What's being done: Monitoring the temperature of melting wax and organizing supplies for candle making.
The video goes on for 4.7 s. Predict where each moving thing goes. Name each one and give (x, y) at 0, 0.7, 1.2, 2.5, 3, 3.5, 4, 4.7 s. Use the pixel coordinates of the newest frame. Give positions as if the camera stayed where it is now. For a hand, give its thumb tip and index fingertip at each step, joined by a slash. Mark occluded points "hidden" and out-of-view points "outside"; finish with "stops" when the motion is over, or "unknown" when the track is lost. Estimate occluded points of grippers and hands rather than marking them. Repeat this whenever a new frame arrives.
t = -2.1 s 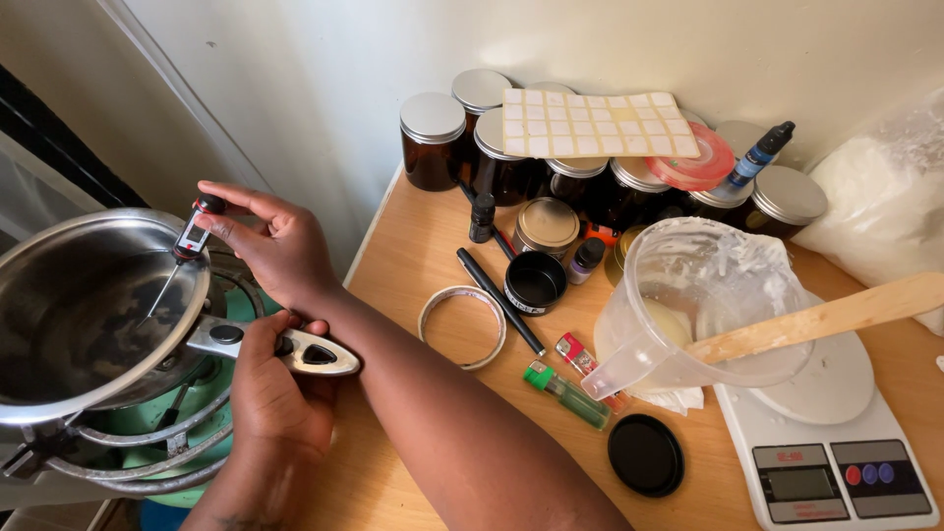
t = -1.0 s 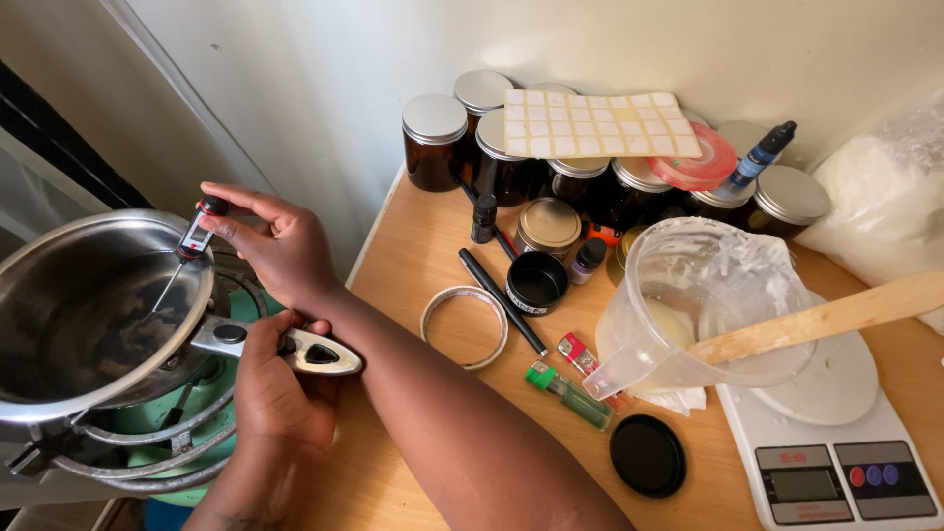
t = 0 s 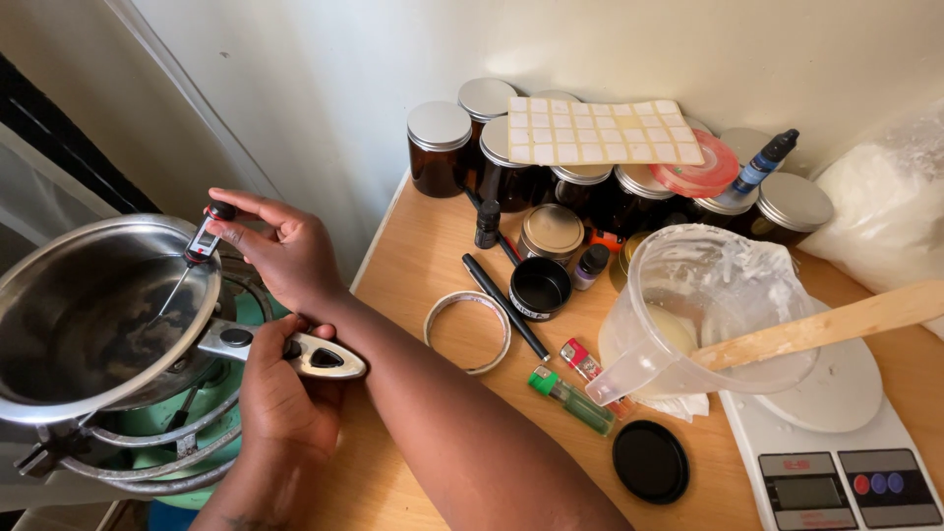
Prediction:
digital probe thermometer: (205, 239) (221, 227) (107, 158) (123, 329) (101, 333) (99, 255) (80, 259) (90, 249)
right hand: (214, 228)/(213, 192) (230, 214)/(233, 180) (151, 123)/(110, 30) (167, 338)/(134, 245) (138, 337)/(103, 247) (123, 248)/(97, 163) (116, 254)/(92, 173) (101, 219)/(71, 149)

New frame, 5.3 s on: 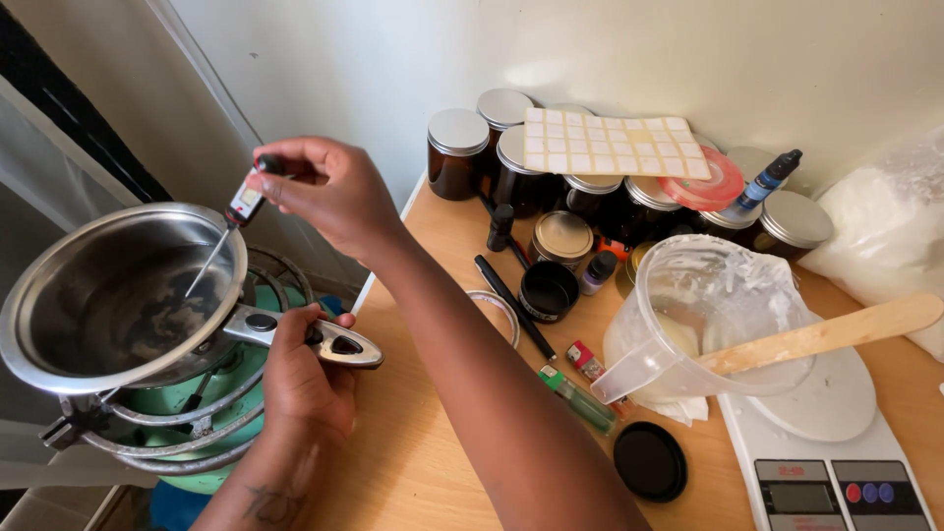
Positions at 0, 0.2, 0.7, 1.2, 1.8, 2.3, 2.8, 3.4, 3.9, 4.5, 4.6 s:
digital probe thermometer: (248, 198) (243, 224) (237, 243) (244, 239) stops
right hand: (252, 180)/(251, 156) (244, 217)/(242, 190) (242, 237)/(238, 208) (248, 230)/(242, 201) (250, 231)/(251, 193) (251, 228)/(246, 201) (253, 227)/(250, 202) stops

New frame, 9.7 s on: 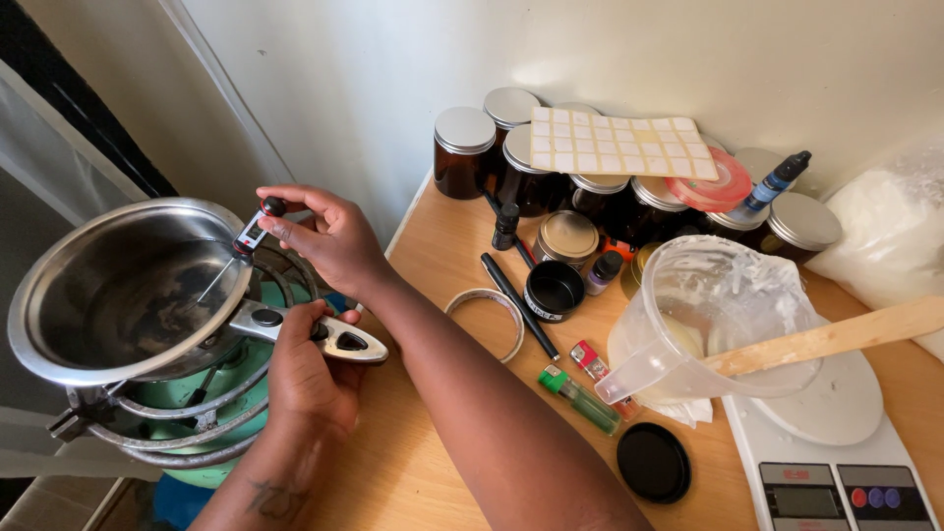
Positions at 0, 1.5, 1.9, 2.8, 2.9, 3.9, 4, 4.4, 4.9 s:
digital probe thermometer: (254, 233) (251, 165) (248, 191) (245, 202) stops
right hand: (261, 219)/(262, 183) (259, 146)/(265, 111) (254, 168)/(260, 138) (248, 188)/(245, 153) (244, 188)/(243, 154) (251, 186)/(246, 154) stops

